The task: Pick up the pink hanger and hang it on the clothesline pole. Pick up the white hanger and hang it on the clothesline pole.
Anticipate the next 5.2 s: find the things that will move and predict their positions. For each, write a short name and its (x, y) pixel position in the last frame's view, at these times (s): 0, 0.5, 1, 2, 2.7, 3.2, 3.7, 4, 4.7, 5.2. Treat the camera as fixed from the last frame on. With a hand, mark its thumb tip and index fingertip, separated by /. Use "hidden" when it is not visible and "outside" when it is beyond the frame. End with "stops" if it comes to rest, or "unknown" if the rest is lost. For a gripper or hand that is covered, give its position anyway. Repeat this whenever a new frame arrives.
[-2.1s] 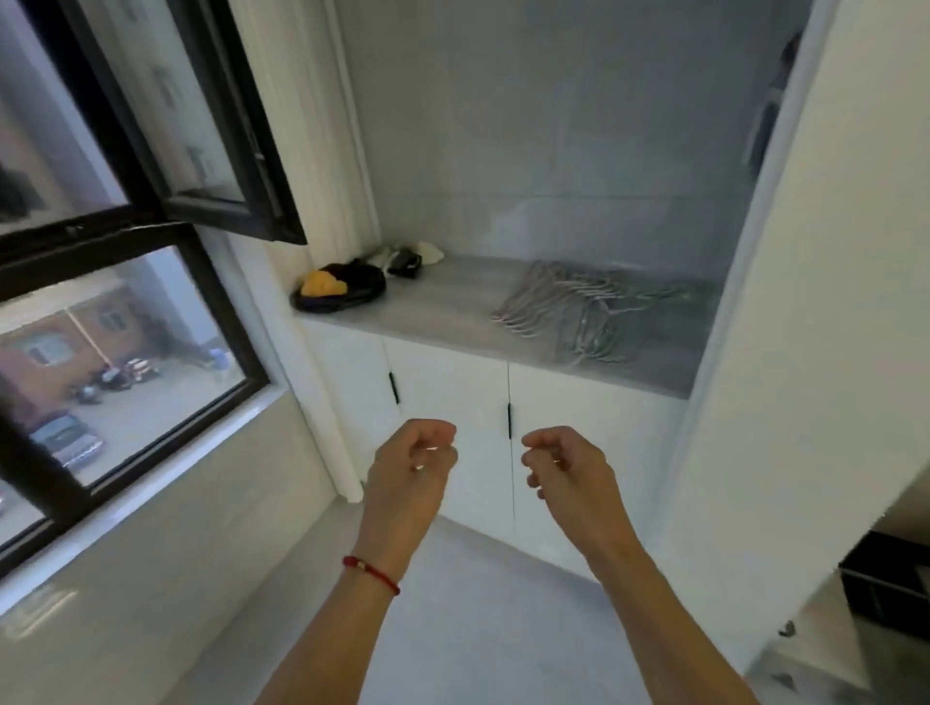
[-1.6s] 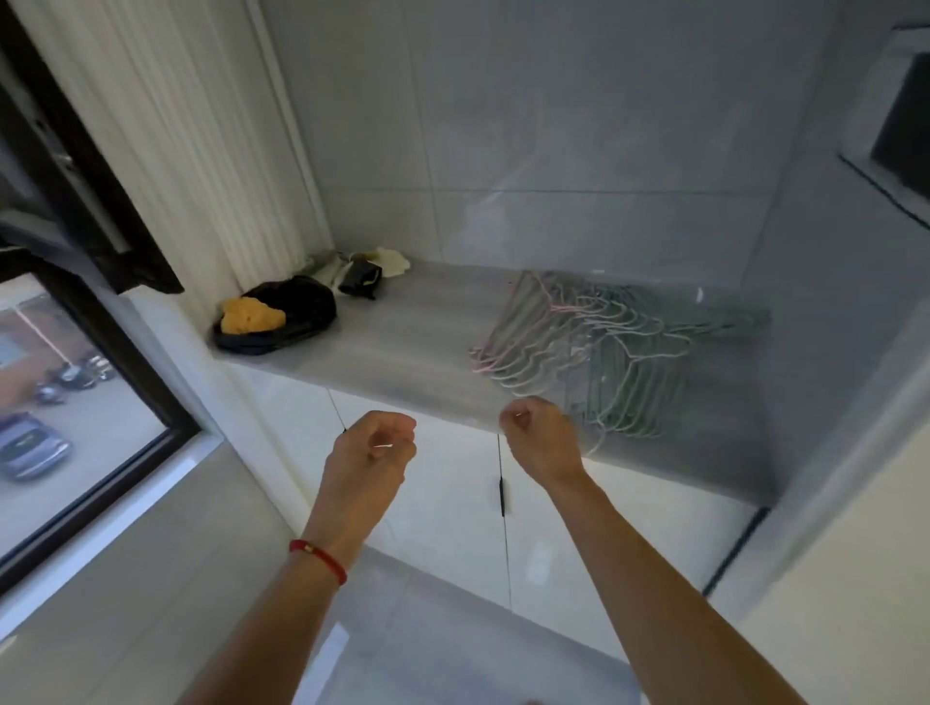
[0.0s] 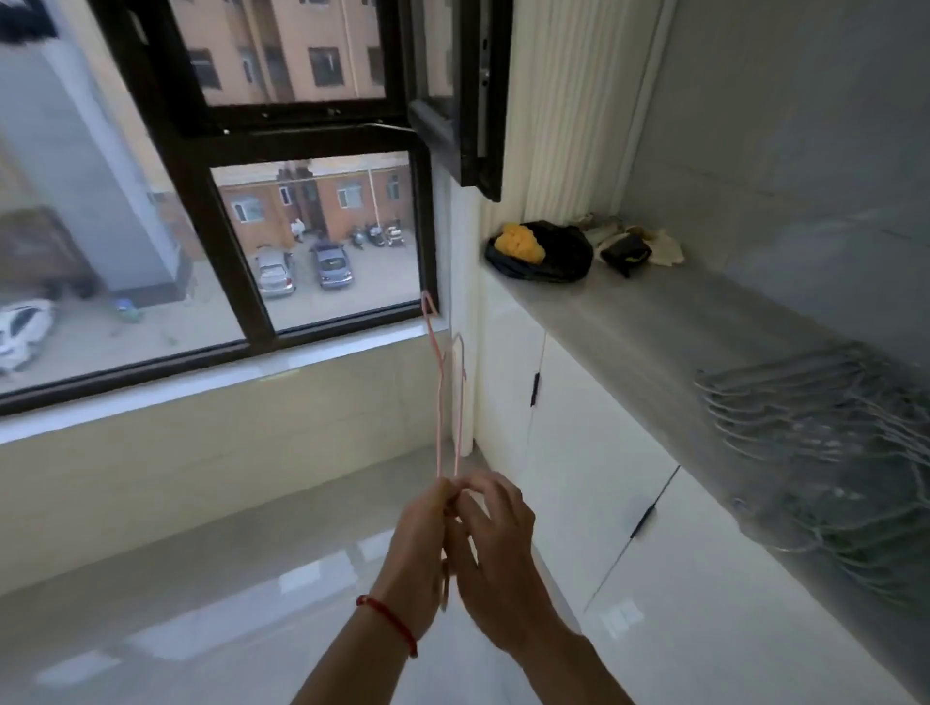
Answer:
pink hanger: (449, 414) outside hidden hidden hidden hidden hidden hidden hidden hidden
white hanger: hidden hidden hidden hidden hidden hidden hidden hidden (823, 386) (817, 351)
left hand: (457, 489)/(480, 501) outside unknown
right hand: (450, 514)/(435, 500) outside unknown

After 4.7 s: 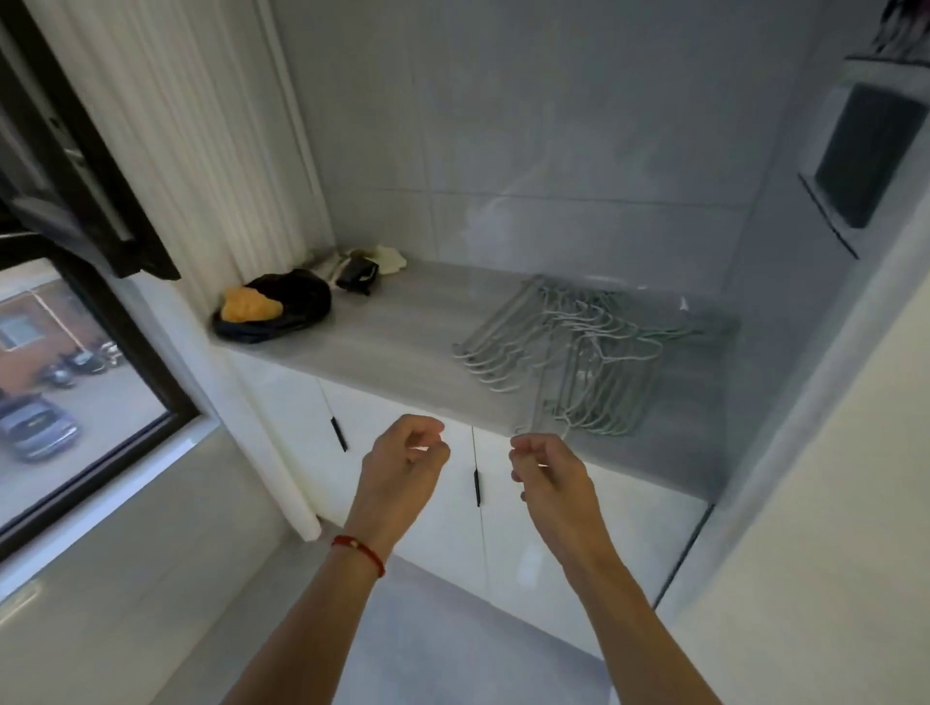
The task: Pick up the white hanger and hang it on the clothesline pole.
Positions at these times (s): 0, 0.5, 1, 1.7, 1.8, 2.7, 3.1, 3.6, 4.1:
white hanger: (504, 320) (512, 296) (511, 301) (352, 330) (301, 377) hidden hidden hidden hidden
left hand: (440, 445)/(444, 429) (482, 350)/(472, 340) (495, 349)/(471, 331) (359, 400)/(341, 414) (323, 458)/(305, 474) unknown
right hand: (521, 452)/(514, 441) (522, 350)/(518, 346) (511, 349)/(506, 341) (329, 379)/(333, 400) (276, 448)/(282, 467) unknown

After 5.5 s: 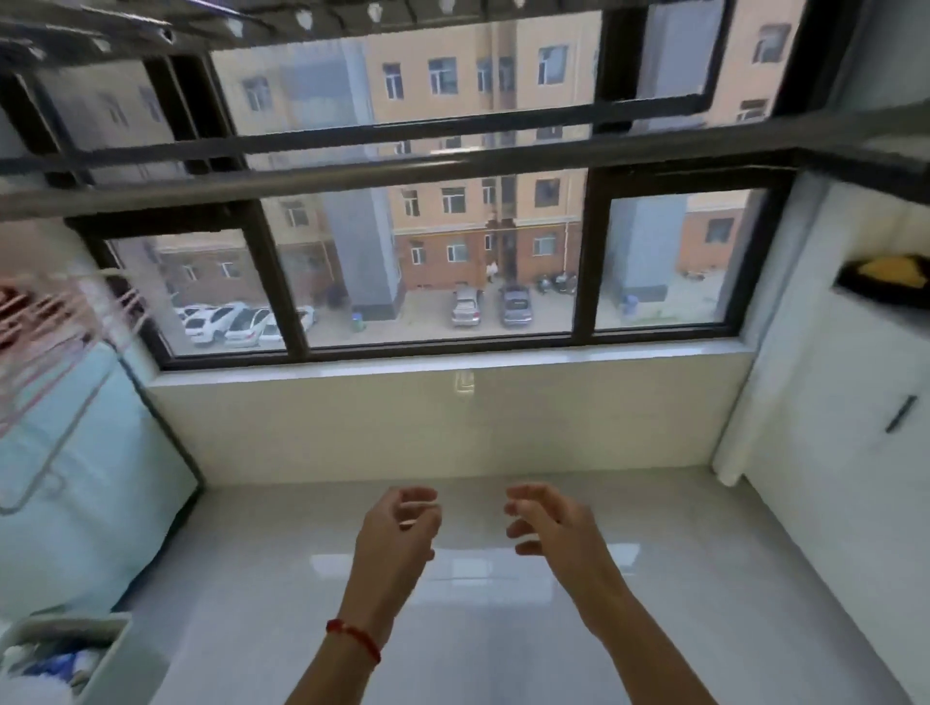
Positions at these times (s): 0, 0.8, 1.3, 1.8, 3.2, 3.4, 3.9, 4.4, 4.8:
white hanger: hidden outside outside outside outside (811, 458) (458, 670) (181, 455) (73, 334)
left hand: (433, 515)/(438, 499) outside outside outside outside (852, 564)/(841, 581) outside (120, 539)/(202, 567) (7, 379)/(94, 422)
right hand: (519, 508)/(506, 499) outside outside outside outside (912, 565)/(873, 543) outside (358, 560)/(336, 537) (228, 482)/(197, 456)

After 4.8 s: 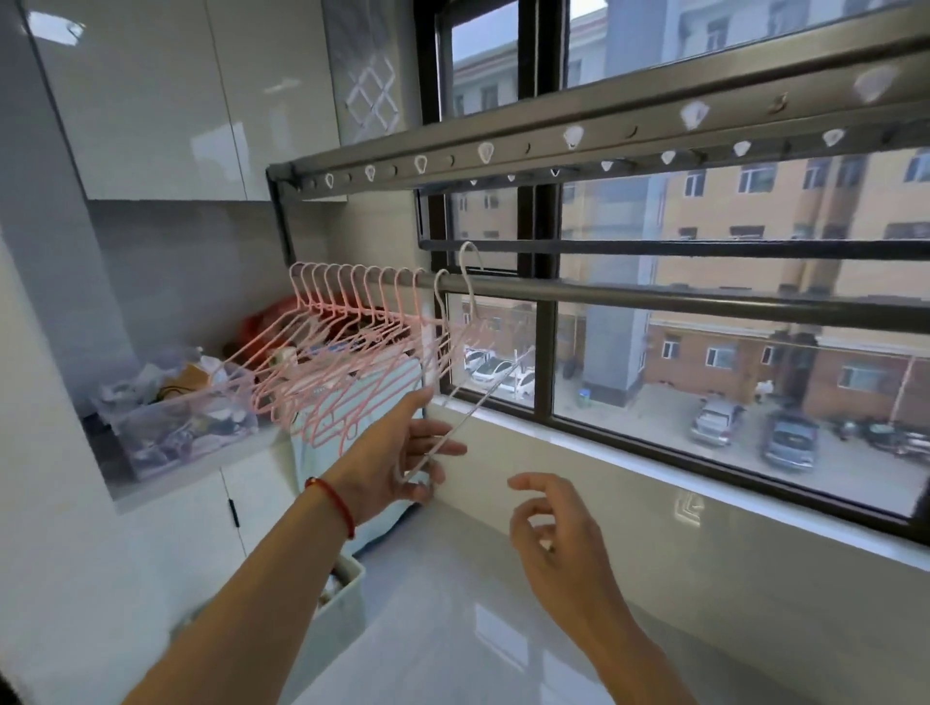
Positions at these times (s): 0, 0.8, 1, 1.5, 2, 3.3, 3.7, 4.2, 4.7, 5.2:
left hand: (434, 391)/(451, 431) (425, 393)/(442, 425) (426, 396)/(443, 428) (448, 531)/(455, 533) outside unknown
right hand: (519, 516)/(510, 486) (476, 504)/(467, 479) (481, 512)/(474, 489) (535, 567)/(526, 540) outside unknown

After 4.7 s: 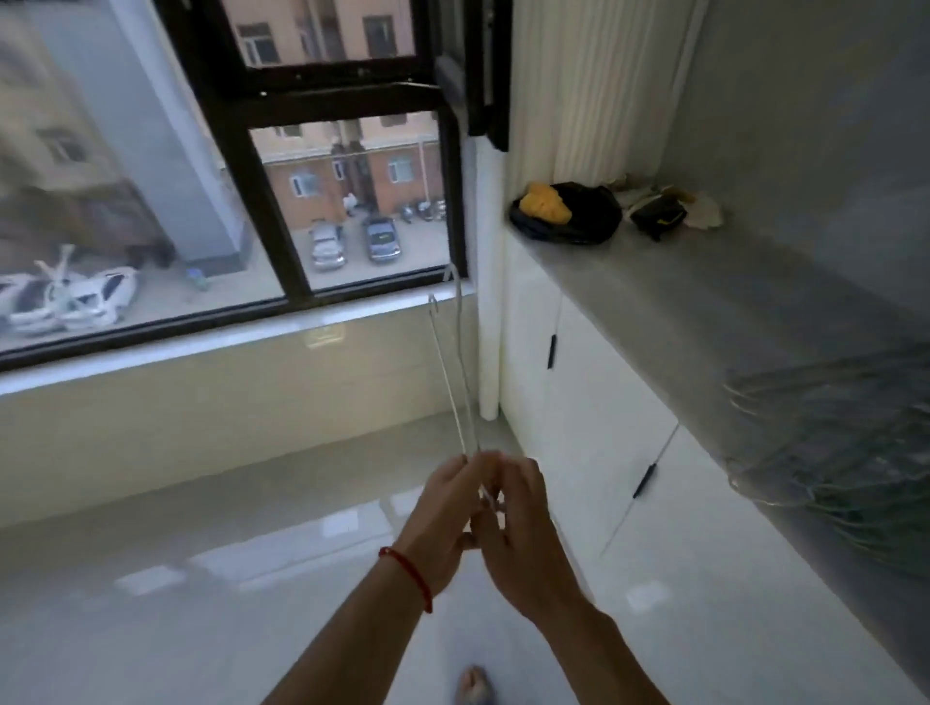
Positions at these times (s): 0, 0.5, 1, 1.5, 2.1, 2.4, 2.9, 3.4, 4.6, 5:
white hanger: (456, 390) outside hidden hidden hidden hidden hidden hidden hidden hidden
left hand: (504, 457)/(508, 473) outside unknown
right hand: (479, 490)/(478, 476) outside unknown

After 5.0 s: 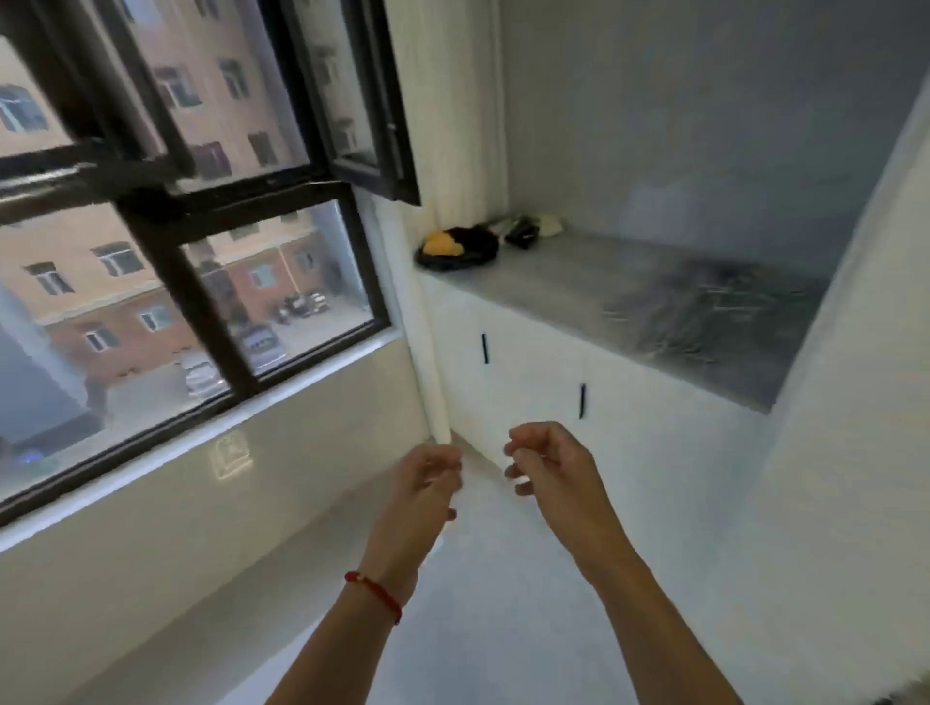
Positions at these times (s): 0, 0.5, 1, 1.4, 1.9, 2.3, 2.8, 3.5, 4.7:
white hanger: hidden (662, 250) (673, 259) (666, 257) (572, 246) (470, 306) (19, 704) hidden hidden
left hand: (449, 476)/(462, 462) (610, 338)/(616, 330) (646, 308)/(631, 298) (646, 295)/(620, 295) (570, 309)/(571, 324) (458, 390)/(477, 436) outside unknown
right hand: (519, 454)/(510, 440) (667, 344)/(661, 333) (664, 310)/(661, 302) (665, 304)/(662, 297) (573, 290)/(583, 294) (445, 379)/(448, 401) (210, 669)/(195, 686) outside outside

